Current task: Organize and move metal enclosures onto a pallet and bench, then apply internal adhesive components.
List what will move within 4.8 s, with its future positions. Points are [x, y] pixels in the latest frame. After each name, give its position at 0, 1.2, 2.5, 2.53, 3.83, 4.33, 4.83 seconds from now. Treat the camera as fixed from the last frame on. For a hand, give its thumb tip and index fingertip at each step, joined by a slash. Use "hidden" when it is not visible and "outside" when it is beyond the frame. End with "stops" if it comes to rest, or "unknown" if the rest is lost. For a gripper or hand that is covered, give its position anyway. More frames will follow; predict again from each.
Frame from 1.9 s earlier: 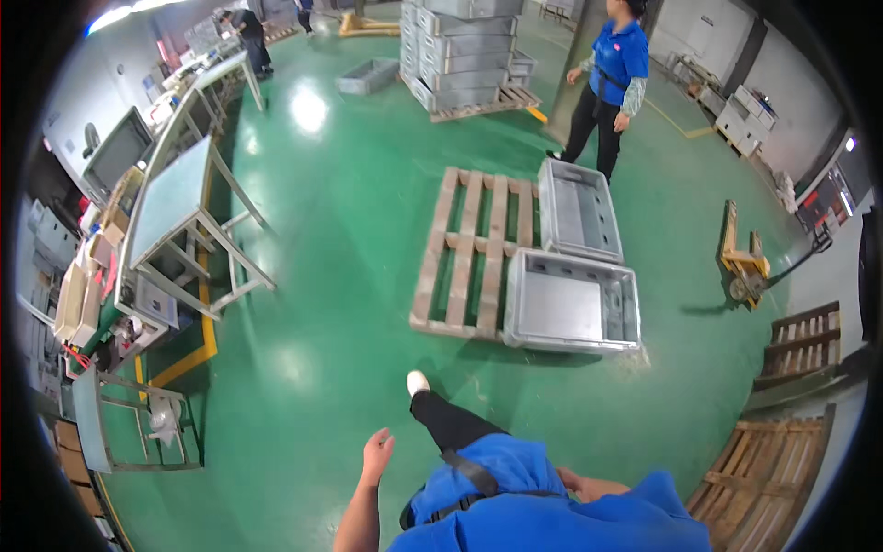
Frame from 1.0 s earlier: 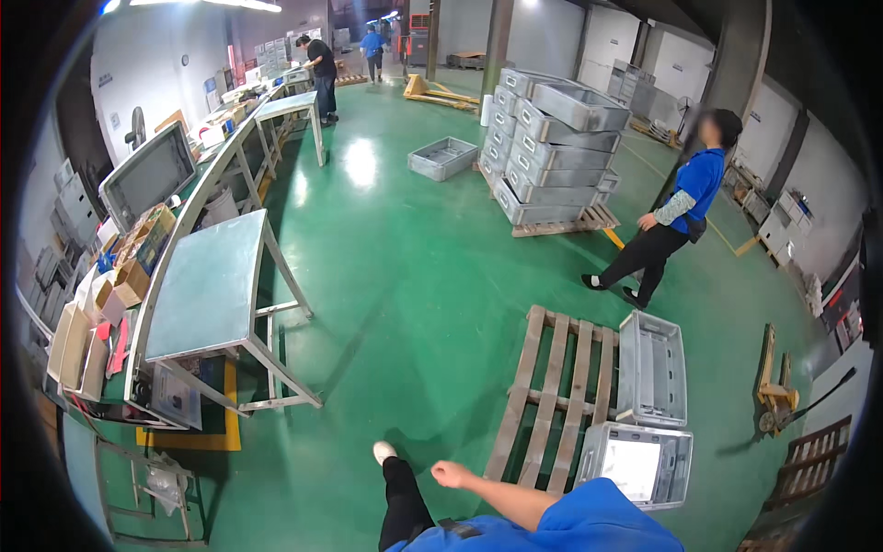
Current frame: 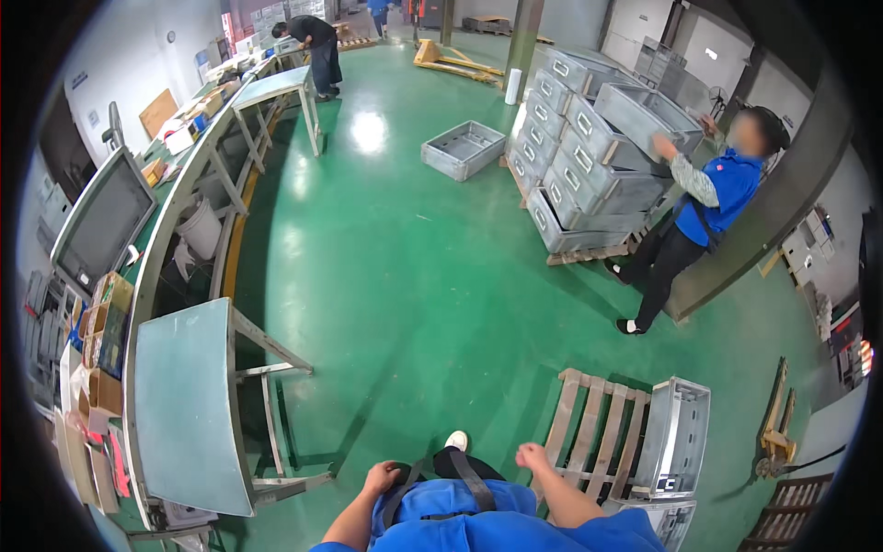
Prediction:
left hand: [398, 468]/[394, 461] [376, 422]/[374, 418] [375, 509]/[375, 505] [375, 512]/[375, 508] outside/[335, 546] outside/[324, 533] [353, 551]/[324, 525]
right hand: [520, 446]/[517, 448] [489, 423]/[488, 425] [504, 504]/[505, 506] [504, 507]/[504, 509] outside outside outside

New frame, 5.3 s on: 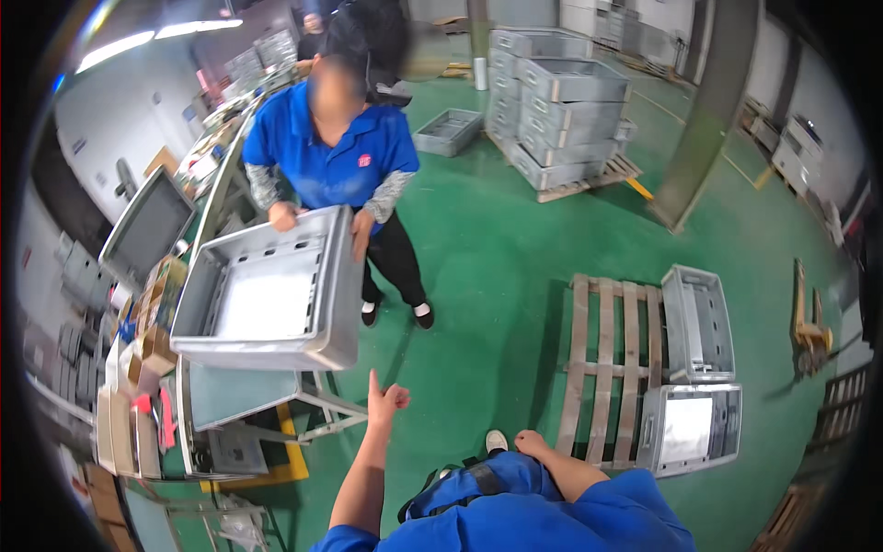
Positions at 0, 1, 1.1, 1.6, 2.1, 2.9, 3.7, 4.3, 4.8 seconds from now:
left hand: [395, 388]/[370, 373] [423, 484]/[418, 469] [417, 481]/[411, 471] [419, 487]/[414, 477] [409, 494]/[405, 485] [422, 506]/[415, 499] [425, 522]/[420, 520] outside/[394, 548] outside
right hand: [516, 440]/[516, 441] [522, 446]/[522, 448] [526, 446]/[527, 450] [521, 450]/[522, 452] [517, 463]/[519, 464] [518, 444]/[521, 444] [497, 442]/[502, 443] [427, 491]/[430, 487] [427, 480]/[430, 478]

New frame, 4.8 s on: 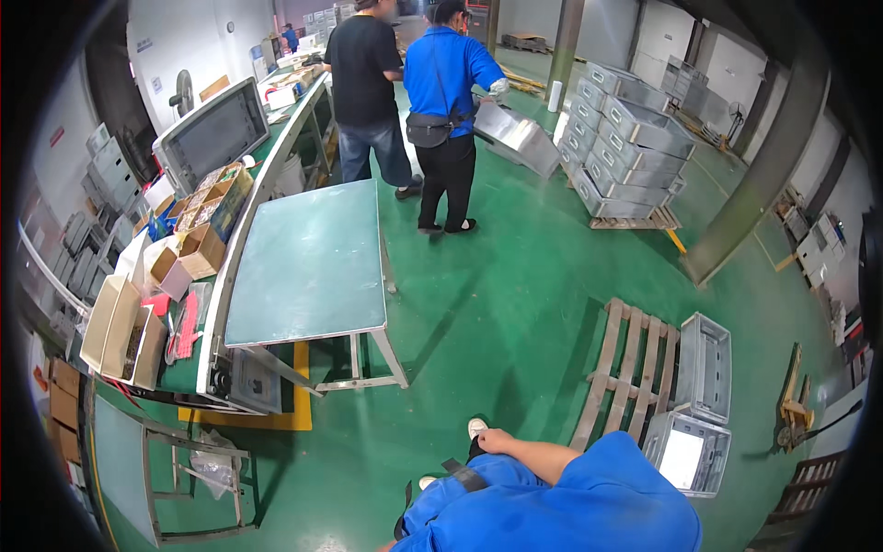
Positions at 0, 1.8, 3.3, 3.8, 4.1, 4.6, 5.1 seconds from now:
left hand: [399, 535]/[400, 527] [411, 532]/[433, 502] [472, 386]/[473, 378] [386, 405]/[388, 396] [267, 395]/[271, 390] [191, 366]/[192, 372] [192, 359]/[192, 362]
right hand: [478, 443]/[479, 443] [494, 437]/[494, 437] [505, 390]/[506, 393] [462, 376]/[464, 378] [387, 397]/[388, 397] [255, 358]/[256, 360] [189, 346]/[188, 344]

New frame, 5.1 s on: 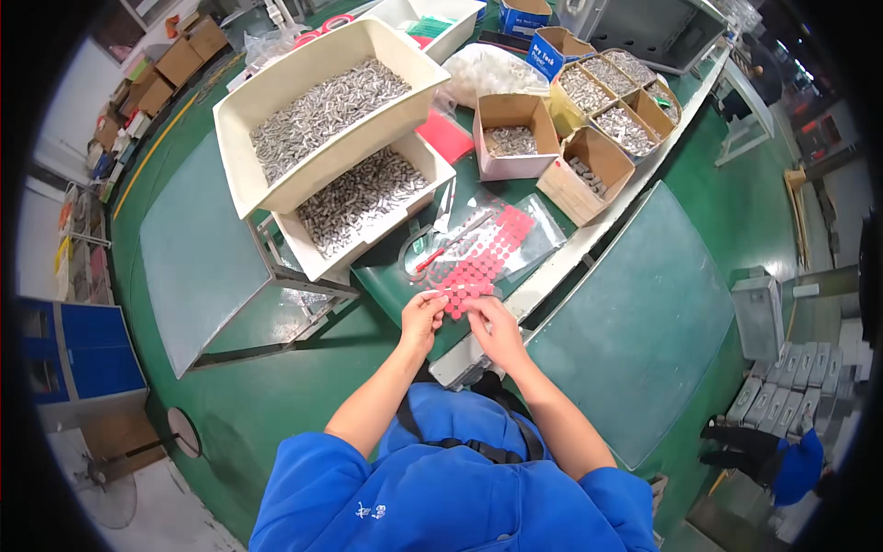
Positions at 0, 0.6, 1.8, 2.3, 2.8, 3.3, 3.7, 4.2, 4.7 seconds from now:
sheet of red dot stickers: [483, 262] [481, 243] [473, 237] [487, 260] [491, 259] [489, 266] stops
small red dot sticker: hidden hidden hidden hidden hidden [446, 294] [464, 313] [489, 338] [526, 369]
left hand: [445, 299]/[440, 295] [435, 289]/[433, 279] [422, 285]/[418, 274] [441, 299]/[437, 292] [444, 299]/[444, 289] [444, 298]/[445, 288] [433, 291]/[435, 288] [441, 318]/[442, 306] [520, 370]/[523, 365]
right hand: [473, 315]/[470, 304] [435, 284]/[439, 283] [422, 280]/[426, 278] [444, 287]/[444, 284] [450, 293]/[450, 289] [454, 301]/[455, 296] [455, 302]/[456, 298] [493, 346]/[491, 341] [530, 377]/[529, 372]

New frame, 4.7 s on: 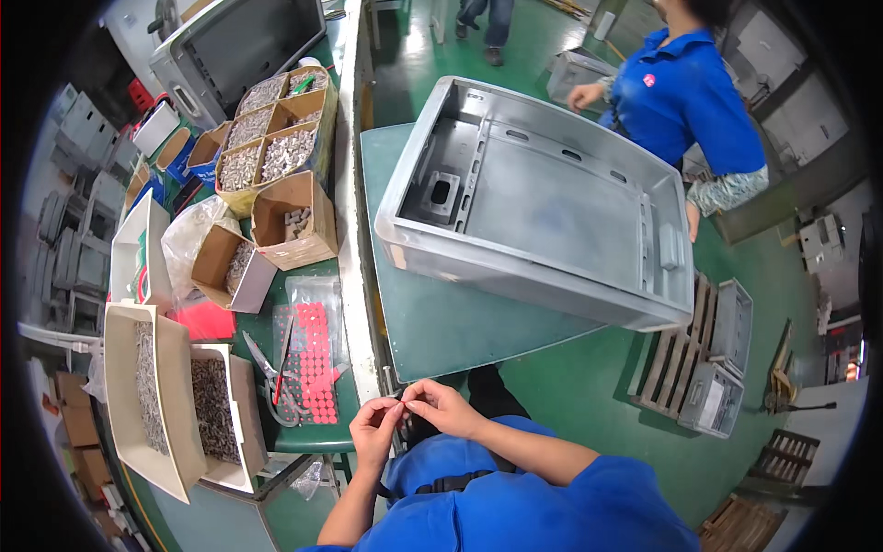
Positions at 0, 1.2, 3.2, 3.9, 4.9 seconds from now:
small red dot sticker: [402, 402] [449, 305] hidden hidden [415, 289]
gray metal enclosure: [541, 207] [528, 213] [494, 208] [489, 217] [501, 236]
left hand: [398, 408]/[396, 403] [442, 308]/[439, 307] [394, 280]/[391, 268] [397, 283]/[393, 273] [427, 287]/[426, 269]
right hand: [411, 404]/[407, 400] [533, 324]/[531, 301] [424, 290]/[421, 293] [421, 286]/[415, 289] [427, 297]/[415, 293]

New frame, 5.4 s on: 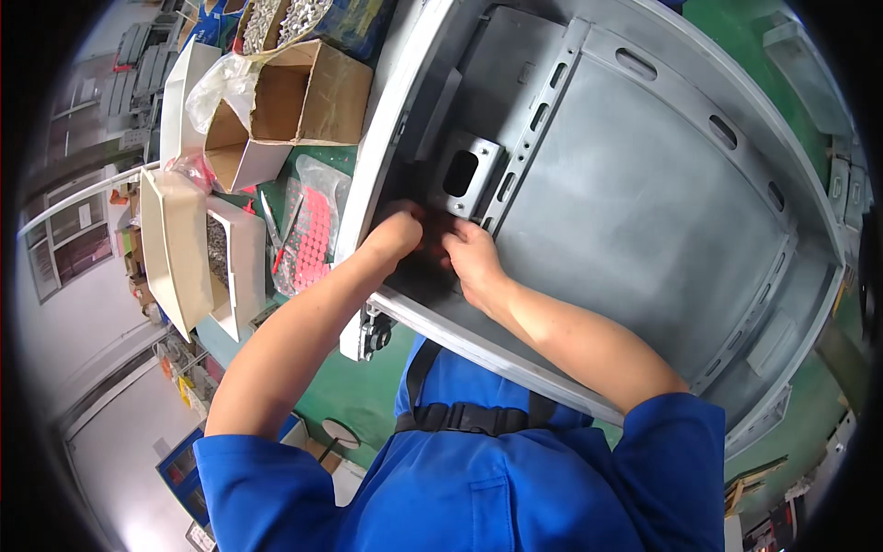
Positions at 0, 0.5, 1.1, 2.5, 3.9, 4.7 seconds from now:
gray metal enclosure: [600, 207] [600, 207] [600, 207] [581, 198] [580, 196] hidden
left hand: [410, 222]/[423, 216] [414, 220]/[426, 214] [419, 218]/[428, 215] [452, 337]/[451, 302] [456, 344]/[452, 305] unknown
right hand: [443, 236]/[435, 223] [443, 238]/[435, 224] [445, 240]/[435, 223] [463, 255]/[456, 242] [462, 248]/[463, 241] [465, 256]/[467, 249]

